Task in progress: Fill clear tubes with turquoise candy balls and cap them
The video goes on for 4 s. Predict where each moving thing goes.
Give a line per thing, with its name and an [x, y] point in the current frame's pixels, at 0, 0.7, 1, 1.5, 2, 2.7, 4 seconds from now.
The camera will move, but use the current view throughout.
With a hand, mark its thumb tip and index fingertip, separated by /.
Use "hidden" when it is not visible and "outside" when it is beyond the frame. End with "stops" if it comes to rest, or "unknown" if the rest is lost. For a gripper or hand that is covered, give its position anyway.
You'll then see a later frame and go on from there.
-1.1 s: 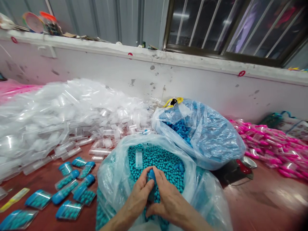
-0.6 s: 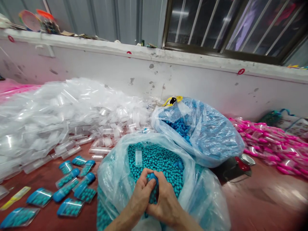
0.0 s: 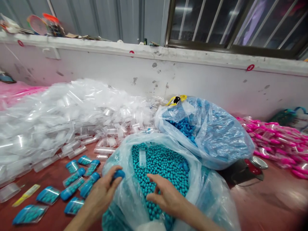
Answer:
blue-capped tube of turquoise candy: [118, 176] [100, 176] stops
clear plastic tube: [142, 158] [154, 171] [159, 177] [150, 160] [155, 162] [165, 167] [158, 175]
clear plastic tube: hidden hidden hidden [166, 165] [144, 151] stops
left hand: [122, 176]/[124, 169] [146, 169]/[153, 161] [153, 178]/[158, 177] [149, 170]/[151, 151] outside/[164, 185] [164, 166]/[163, 161] [161, 172]/[161, 169]
right hand: [149, 197]/[147, 173] [151, 173]/[148, 171] [163, 182]/[162, 182] [170, 171]/[164, 157] [163, 208]/[156, 205] [159, 174]/[159, 177] [184, 166]/[181, 168]

